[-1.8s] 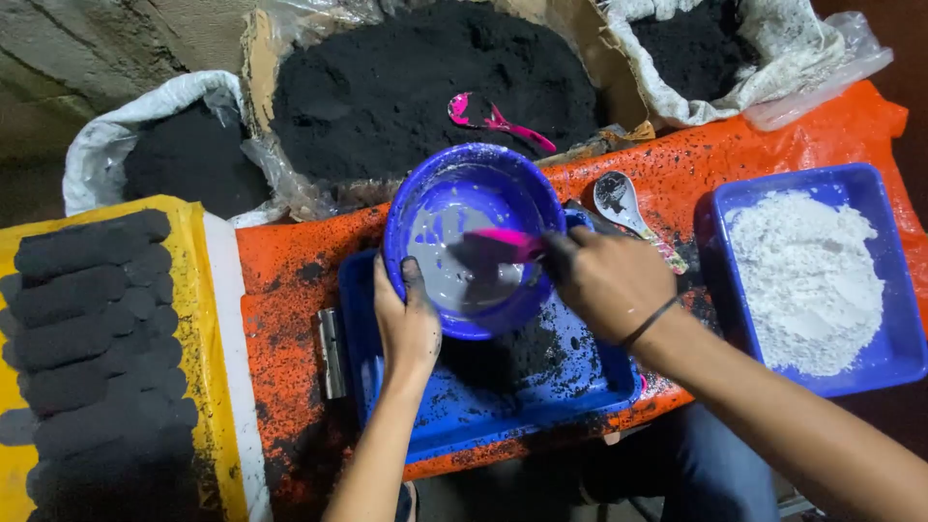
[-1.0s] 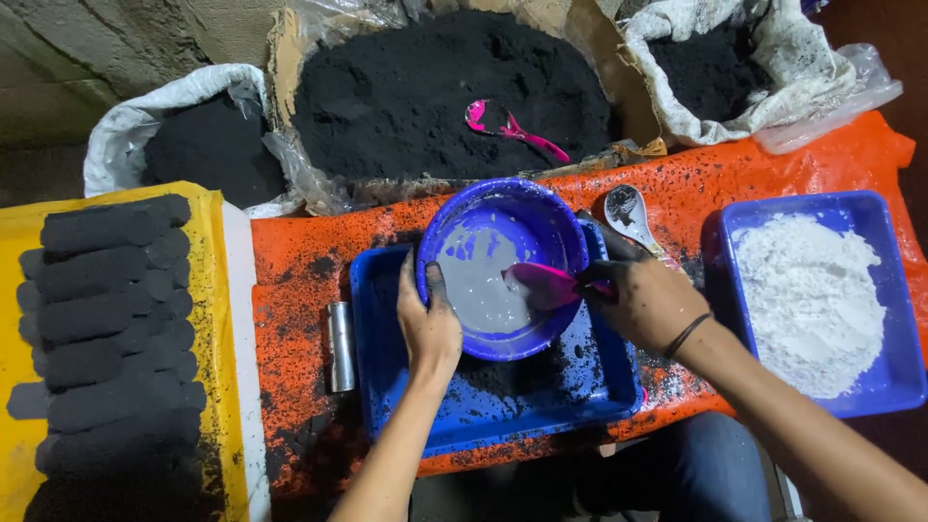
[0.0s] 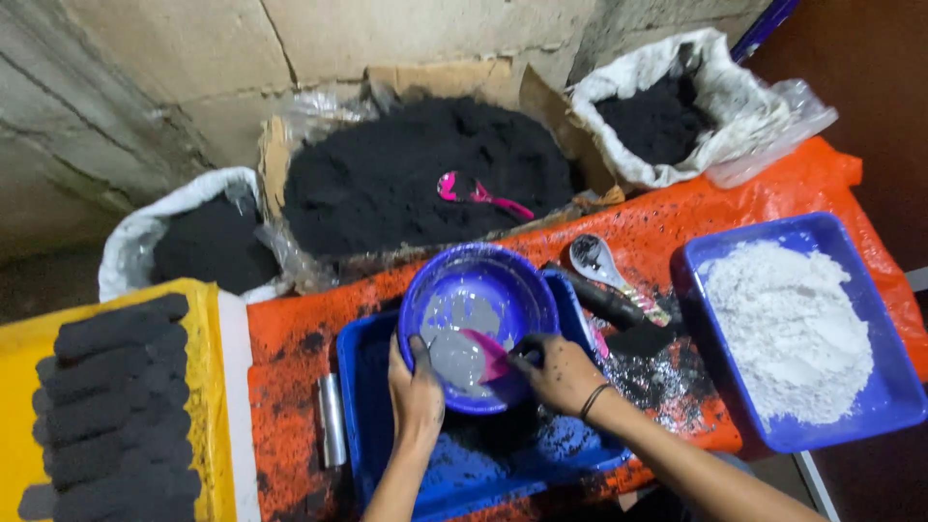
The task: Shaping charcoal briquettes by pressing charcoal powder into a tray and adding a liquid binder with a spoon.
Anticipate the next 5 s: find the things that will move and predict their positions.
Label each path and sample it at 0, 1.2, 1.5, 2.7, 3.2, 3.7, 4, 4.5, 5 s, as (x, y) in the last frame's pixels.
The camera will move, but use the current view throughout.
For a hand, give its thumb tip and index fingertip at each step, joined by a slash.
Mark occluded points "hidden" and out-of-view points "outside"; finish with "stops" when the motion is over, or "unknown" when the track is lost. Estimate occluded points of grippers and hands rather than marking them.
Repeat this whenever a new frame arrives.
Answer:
round blue plastic bowl: (477, 328) (476, 311) (478, 314) (478, 313) (468, 309) (459, 303) (450, 312) (458, 322) (463, 323)
large pink plastic ladle: (490, 355) (500, 342) (516, 341) (512, 294) (518, 315) (502, 321) (522, 300) (517, 314) (492, 336)
left hand: (412, 335)/(408, 318) (410, 328)/(394, 318) (414, 328)/(401, 316) (420, 328)/(402, 321) (411, 333)/(392, 323) (403, 330)/(388, 321) (392, 340)/(379, 324) (392, 349)/(381, 335) (400, 345)/(389, 333)
right hand: (505, 354)/(511, 356) (550, 366)/(542, 353) (572, 368)/(574, 361) (558, 331)/(559, 316) (565, 360)/(562, 330) (543, 350)/(541, 331) (560, 337)/(562, 312) (554, 345)/(552, 328) (529, 353)/(523, 343)

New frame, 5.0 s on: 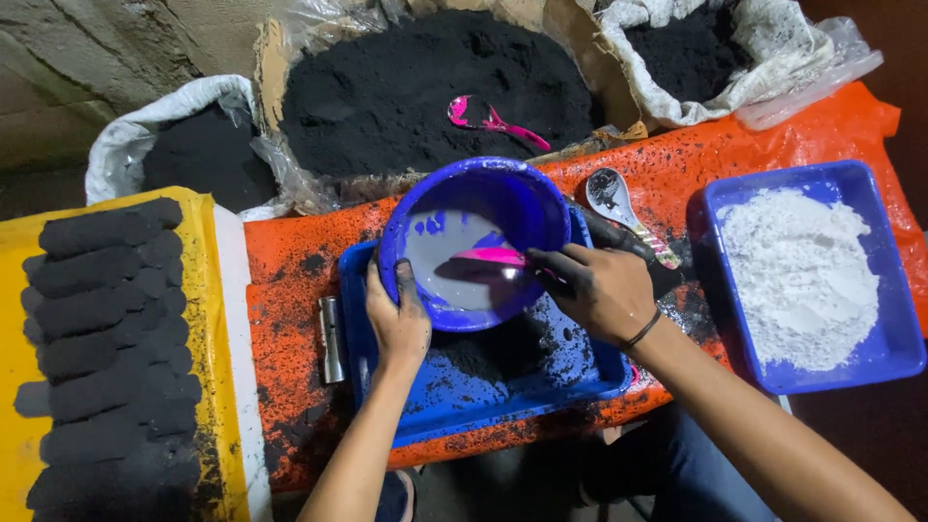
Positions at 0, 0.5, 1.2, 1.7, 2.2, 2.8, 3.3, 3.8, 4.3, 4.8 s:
round blue plastic bowl: (474, 244) (480, 254) (487, 258) (490, 260) (491, 258) (493, 255) (492, 252) (460, 240) (445, 224) (445, 219)
large pink plastic ladle: (505, 257) (522, 249) (540, 237) (550, 235) (558, 234) (552, 245) (552, 241) (565, 238) (557, 297) (527, 321)
left hand: (408, 262)/(395, 251) (412, 266)/(404, 252) (416, 276)/(409, 256) (416, 272)/(408, 248) (418, 271)/(406, 249) (420, 271)/(411, 252) (414, 268)/(402, 249) (402, 262)/(387, 251) (387, 243)/(361, 245) (388, 244)/(367, 241)
right hand: (542, 276)/(537, 265) (568, 275)/(563, 263) (582, 260)/(584, 252) (586, 265)/(590, 248) (594, 259)/(604, 250) (591, 270)/(590, 256) (601, 268)/(607, 262) (604, 261)/(607, 243) (579, 305)/(580, 303) (550, 317)/(551, 313)

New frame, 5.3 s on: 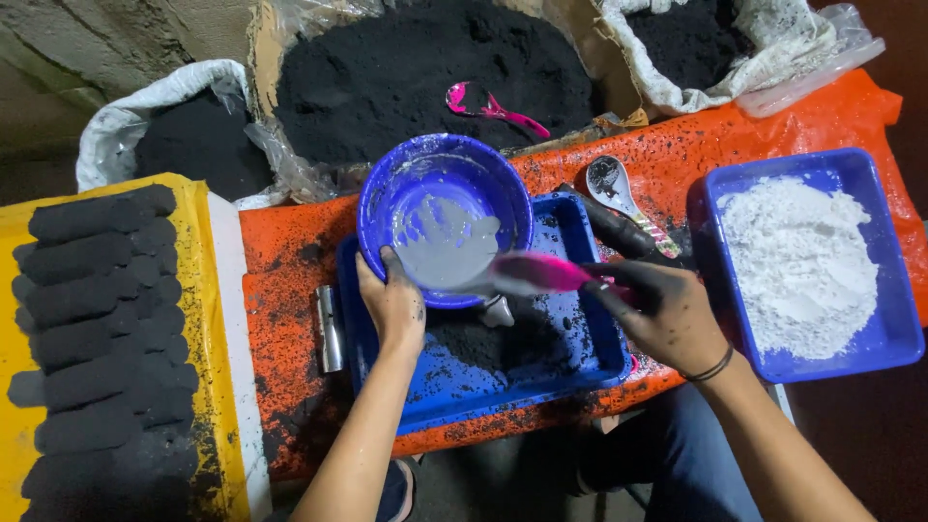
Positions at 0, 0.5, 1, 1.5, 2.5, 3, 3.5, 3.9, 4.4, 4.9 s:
round blue plastic bowl: (445, 220) (429, 209) (412, 198) (423, 197) (543, 253) (698, 309) (692, 313) (700, 315) stops
large pink plastic ladle: (557, 273) (554, 301) (538, 315) (536, 294) (701, 351) stops
small mound of black charcoal mixture: (493, 328) (493, 328) (493, 328) (493, 328) (493, 328) (493, 328) (493, 328) (493, 328) (536, 307) (526, 304)
left hand: (390, 238)/(363, 241) (369, 241)/(341, 248) (357, 233)/(333, 240) (364, 223)/(340, 233) (487, 229)/(465, 226) (452, 259)/(451, 247) (465, 306)/(444, 290) (487, 324)/(444, 304) (482, 307)/(476, 280) (459, 295)/(440, 266)
right hand: (588, 290)/(592, 272) (608, 320)/(600, 294) (577, 338)/(580, 319) (565, 305)/(568, 308) (662, 248)/(638, 265) (749, 363)/(748, 365) (741, 357)/(761, 370) (581, 330)/(566, 318) (521, 288)/(505, 269) (475, 357)/(483, 290)

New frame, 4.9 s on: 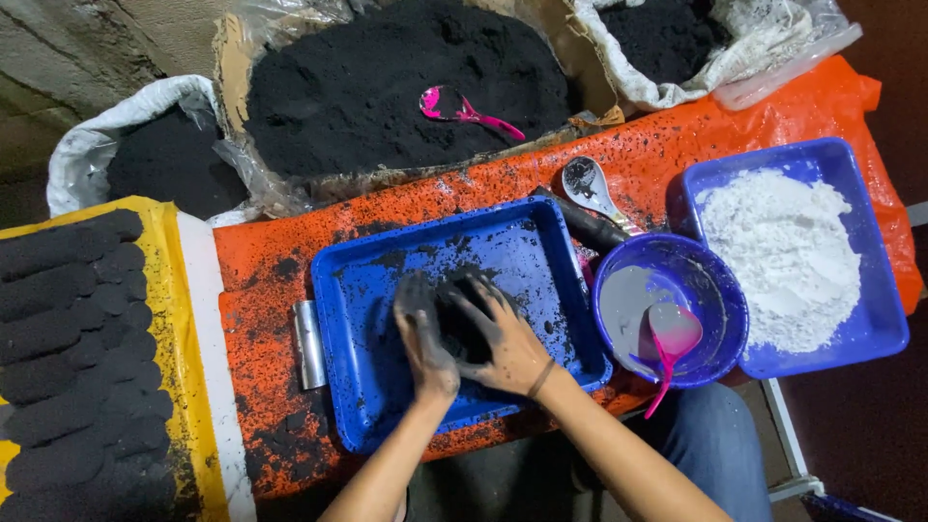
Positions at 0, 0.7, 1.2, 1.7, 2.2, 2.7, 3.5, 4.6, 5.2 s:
small mound of black charcoal mixture: (461, 319) (458, 315) (466, 321) (458, 317) (454, 316) (442, 327) (450, 315) (451, 316) (460, 314)
left hand: (423, 303)/(405, 274) (398, 296)/(396, 278) (404, 287)/(398, 281) (423, 289)/(413, 285) (399, 281)/(395, 275) (379, 279)/(390, 269) (383, 272)/(392, 265) (354, 279)/(394, 284) (420, 298)/(411, 283)
right hand: (444, 365)/(450, 296) (446, 353)/(445, 310) (486, 295)/(493, 291) (449, 361)/(443, 314) (448, 339)/(445, 316) (444, 317)/(453, 302) (453, 322)/(446, 299) (461, 325)/(475, 311) (489, 322)/(473, 287)

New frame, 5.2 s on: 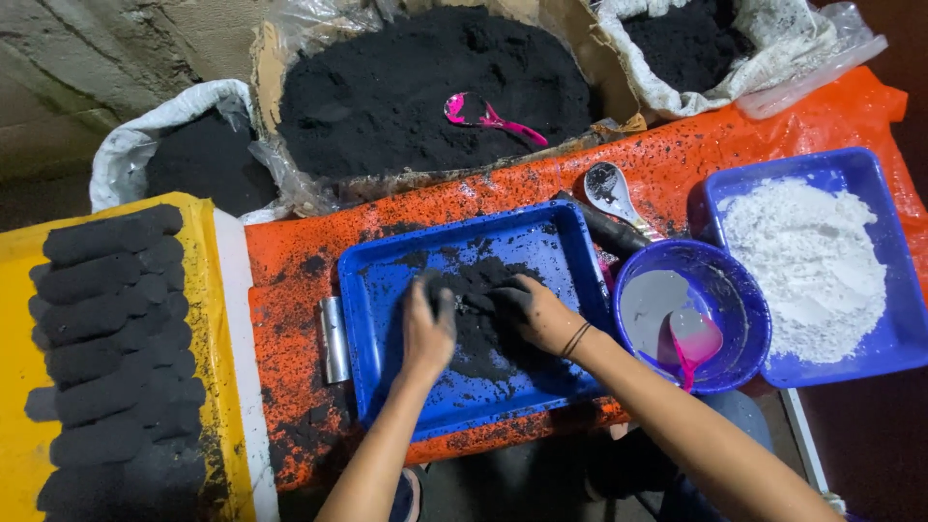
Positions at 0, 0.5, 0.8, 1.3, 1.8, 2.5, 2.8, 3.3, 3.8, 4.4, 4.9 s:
small mound of black charcoal mixture: (480, 313) (493, 308) (494, 314) (488, 305) (487, 314) (485, 310) (479, 316) (496, 323) (518, 318) (494, 320) (486, 318)
left hand: (445, 294)/(436, 279) (480, 324)/(480, 298) (471, 318)/(472, 299) (483, 305)/(468, 276) (465, 296)/(471, 278) (477, 278)/(460, 256) (449, 270)/(429, 247) (490, 306)/(476, 274) (511, 327)/(510, 306) (483, 324)/(486, 302) (479, 326)/(462, 287)
right hand: (510, 321)/(494, 287) (505, 319)/(505, 299) (500, 329)/(512, 274) (482, 348)/(478, 310) (483, 311)/(493, 313) (480, 335)/(469, 300) (468, 319)/(468, 311) (504, 348)/(504, 276) (540, 308)/(541, 279) (487, 371)/(495, 282) (481, 331)/(469, 312)

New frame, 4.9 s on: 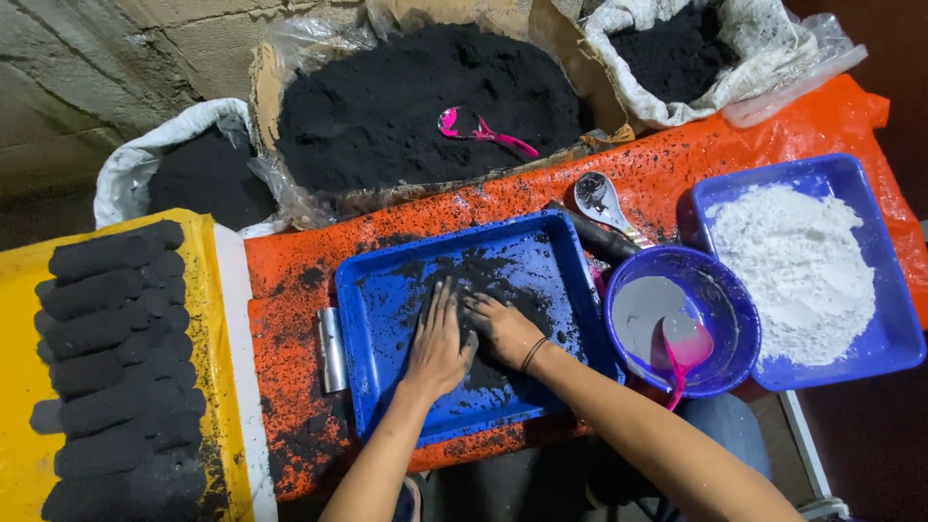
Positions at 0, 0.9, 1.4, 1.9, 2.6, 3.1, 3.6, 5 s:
left hand: (474, 333)/(457, 295) (471, 322)/(465, 297) (462, 310)/(460, 289) (468, 317)/(449, 287) (459, 319)/(464, 296) (461, 320)/(465, 311) (447, 310)/(443, 288) (478, 308)/(443, 271)
right hand: (477, 337)/(465, 319) (493, 322)/(499, 316) (499, 307)/(508, 303) (516, 327)/(503, 288) (505, 317)/(506, 302) (505, 325)/(506, 312) (470, 327)/(459, 312) (454, 328)/(449, 314)

